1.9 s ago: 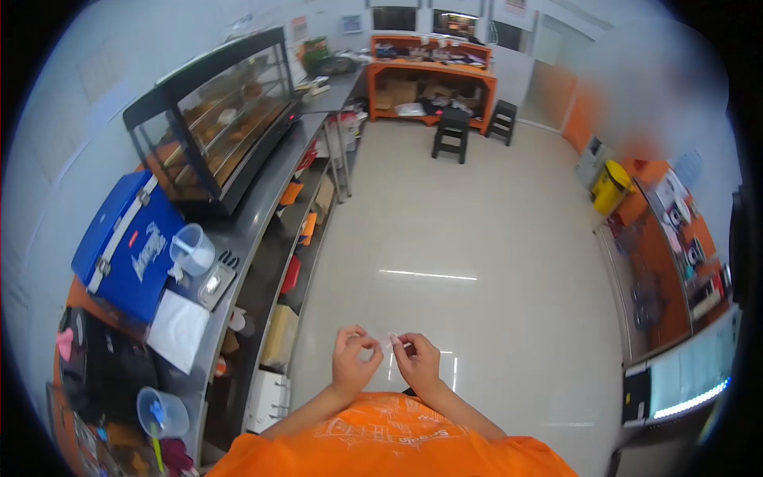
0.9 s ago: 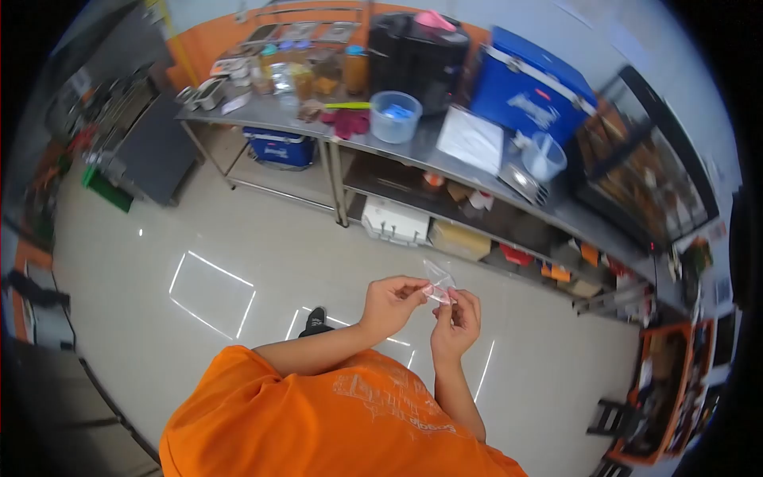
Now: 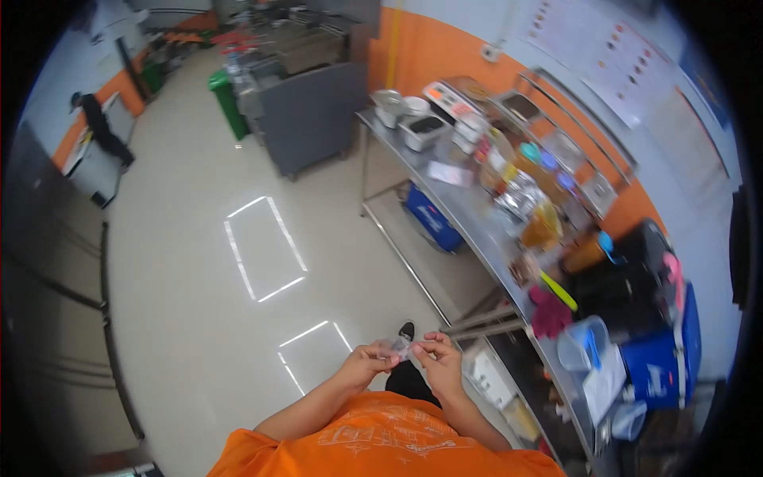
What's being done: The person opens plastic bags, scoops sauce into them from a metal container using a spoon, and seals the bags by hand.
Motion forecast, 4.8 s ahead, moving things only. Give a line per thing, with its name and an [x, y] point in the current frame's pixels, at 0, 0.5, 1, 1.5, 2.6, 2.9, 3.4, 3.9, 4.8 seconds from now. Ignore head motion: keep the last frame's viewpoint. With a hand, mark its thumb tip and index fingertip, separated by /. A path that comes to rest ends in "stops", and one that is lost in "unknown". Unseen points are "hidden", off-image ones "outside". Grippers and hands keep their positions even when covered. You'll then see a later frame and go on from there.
small clear zip bag: [399, 349] [414, 225] [413, 133] [417, 104] [455, 109] [463, 125] [445, 131] [453, 129] [447, 126]
left hand: [394, 356]/[396, 355] [401, 224]/[407, 225] [404, 130]/[402, 127] [406, 106]/[407, 103] [445, 107]/[442, 102] [458, 119]/[454, 112] [435, 129]/[432, 120] [444, 131]/[443, 123] [442, 125]/[438, 118]
right hand: [415, 347]/[415, 343] [429, 221]/[416, 224] [406, 153]/[414, 149] [413, 108]/[420, 108] [457, 120]/[469, 117] [466, 141]/[475, 132] [447, 141]/[454, 130] [452, 138]/[456, 128] [446, 134]/[461, 121]

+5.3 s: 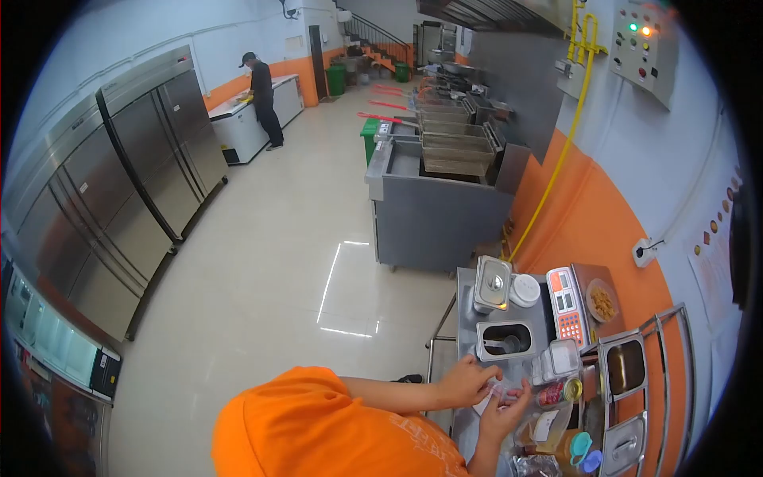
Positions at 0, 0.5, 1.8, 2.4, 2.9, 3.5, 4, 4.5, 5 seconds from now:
small clear zip bag: [504, 391] [488, 384] [487, 393] [516, 398] [518, 394] [501, 398] [489, 400] [467, 372] [499, 307]
left hand: [490, 383]/[498, 374] [473, 381]/[480, 367] [476, 404]/[480, 399] [514, 404]/[531, 395] [518, 402]/[533, 396] [488, 417]/[503, 409] [486, 413]/[514, 398] [483, 368]/[489, 352] [506, 319]/[512, 294]
right hand: [496, 391]/[524, 377] [485, 392]/[509, 372] [505, 384]/[528, 361] [530, 391]/[557, 366] [516, 410]/[520, 404] [488, 413]/[489, 411] outside outside [619, 389]/[623, 393]

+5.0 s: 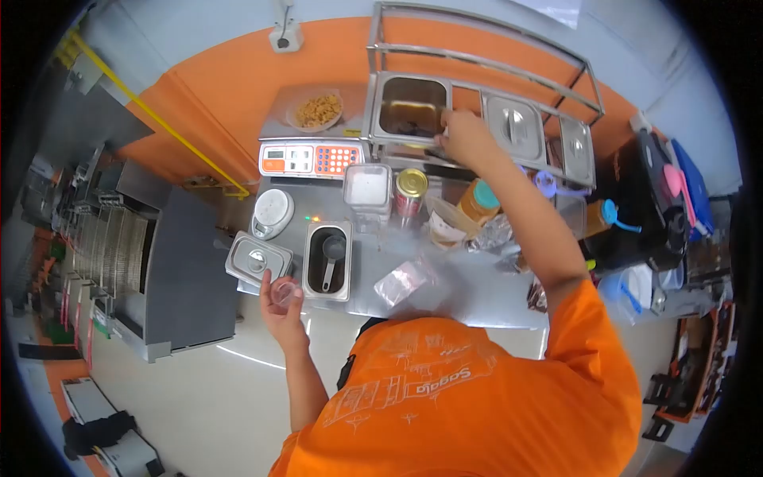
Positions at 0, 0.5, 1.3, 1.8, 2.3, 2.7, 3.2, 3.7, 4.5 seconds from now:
small clear zip bag: [284, 293] [268, 243] [283, 175] [317, 131] [372, 84] [385, 83] stops
long dark spoon: hidden [414, 127] [412, 130] [427, 106] [451, 77] stops
left hand: [300, 288]/[270, 269] [260, 231]/[255, 220] [297, 175]/[286, 154] [329, 130]/[318, 108] [381, 95]/[383, 72] [395, 95]/[395, 66] [395, 97]/[395, 76] stops
right hand: [441, 130]/[449, 125] [442, 105]/[442, 101] [443, 128]/[442, 127] [462, 114]/[459, 115] [491, 88]/[485, 89] [498, 89]/[493, 96] [496, 85]/[490, 91] stops

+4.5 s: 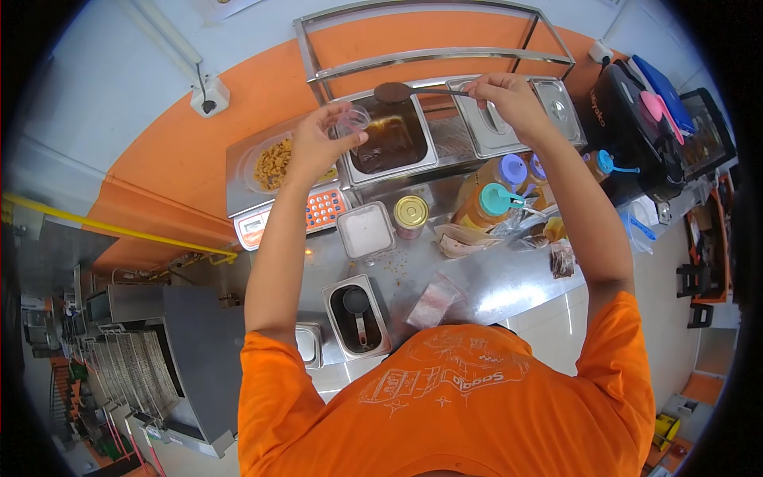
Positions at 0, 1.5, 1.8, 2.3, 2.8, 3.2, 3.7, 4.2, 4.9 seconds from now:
small clear zip bag: [351, 122] [361, 123] [355, 125] [354, 120] [347, 122] [354, 120] [381, 118] [387, 121] [388, 132]
long dark spoon: [423, 91] [384, 110] [382, 115] [379, 109] [416, 100] [395, 143] hidden hidden hidden
left hand: [364, 134]/[350, 104] [379, 134]/[360, 111] [377, 130]/[361, 109] [373, 124]/[359, 107] [365, 125]/[344, 108] [371, 126]/[349, 107] [385, 131]/[371, 106] [360, 120]/[372, 112] [371, 137]/[379, 126]
right hand: [474, 87]/[467, 91] [418, 94]/[421, 87] [423, 125]/[425, 113] [428, 130]/[425, 112] [456, 92]/[458, 87] [412, 120]/[415, 113] [399, 127]/[392, 127] [406, 117]/[402, 118] [406, 125]/[401, 125]

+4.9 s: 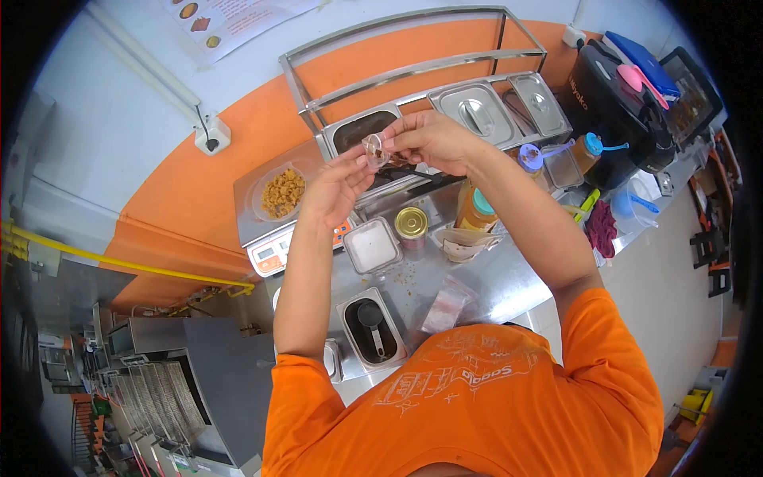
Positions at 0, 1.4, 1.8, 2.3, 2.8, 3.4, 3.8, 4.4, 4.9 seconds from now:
small clear zip bag: [374, 150] [375, 150] [381, 159] [387, 157] [374, 153] [367, 229] [381, 314] [407, 356] [440, 298]
left hand: [360, 157]/[367, 146] [360, 153]/[358, 145] [368, 157]/[371, 155] [376, 160]/[379, 164] [364, 156]/[356, 161] [344, 230]/[343, 224] [355, 331]/[348, 326] [399, 373]/[387, 377] [414, 319]/[391, 296]
right hand: [388, 141]/[384, 142] [390, 144]/[396, 137] [395, 143]/[400, 138] [392, 141]/[396, 137] [392, 153]/[395, 145] [382, 219]/[380, 213] [382, 293]/[385, 290] [418, 358]/[404, 337] [456, 295]/[453, 282]

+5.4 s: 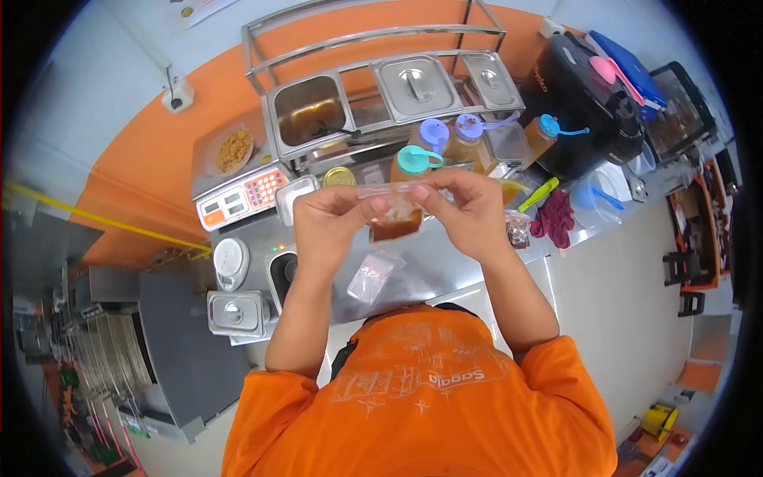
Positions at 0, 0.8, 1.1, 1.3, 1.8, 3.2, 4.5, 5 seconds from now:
small clear zip bag: [393, 212] [567, 296] [575, 326] [573, 330] [605, 309] [582, 297] [564, 284] [552, 284]
left hand: [380, 197]/[377, 189] [555, 285]/[554, 282] [575, 330]/[574, 320] [572, 332]/[569, 325] [610, 308]/[604, 306] [576, 297]/[573, 297] [562, 280]/[560, 279] [548, 273]/[545, 275]
right hand: [415, 194]/[414, 184] [573, 286]/[573, 284] [585, 314]/[583, 312] [586, 329]/[587, 315] [617, 299]/[623, 285] [590, 297]/[601, 280] [570, 278]/[584, 254] [561, 279]/[576, 267]

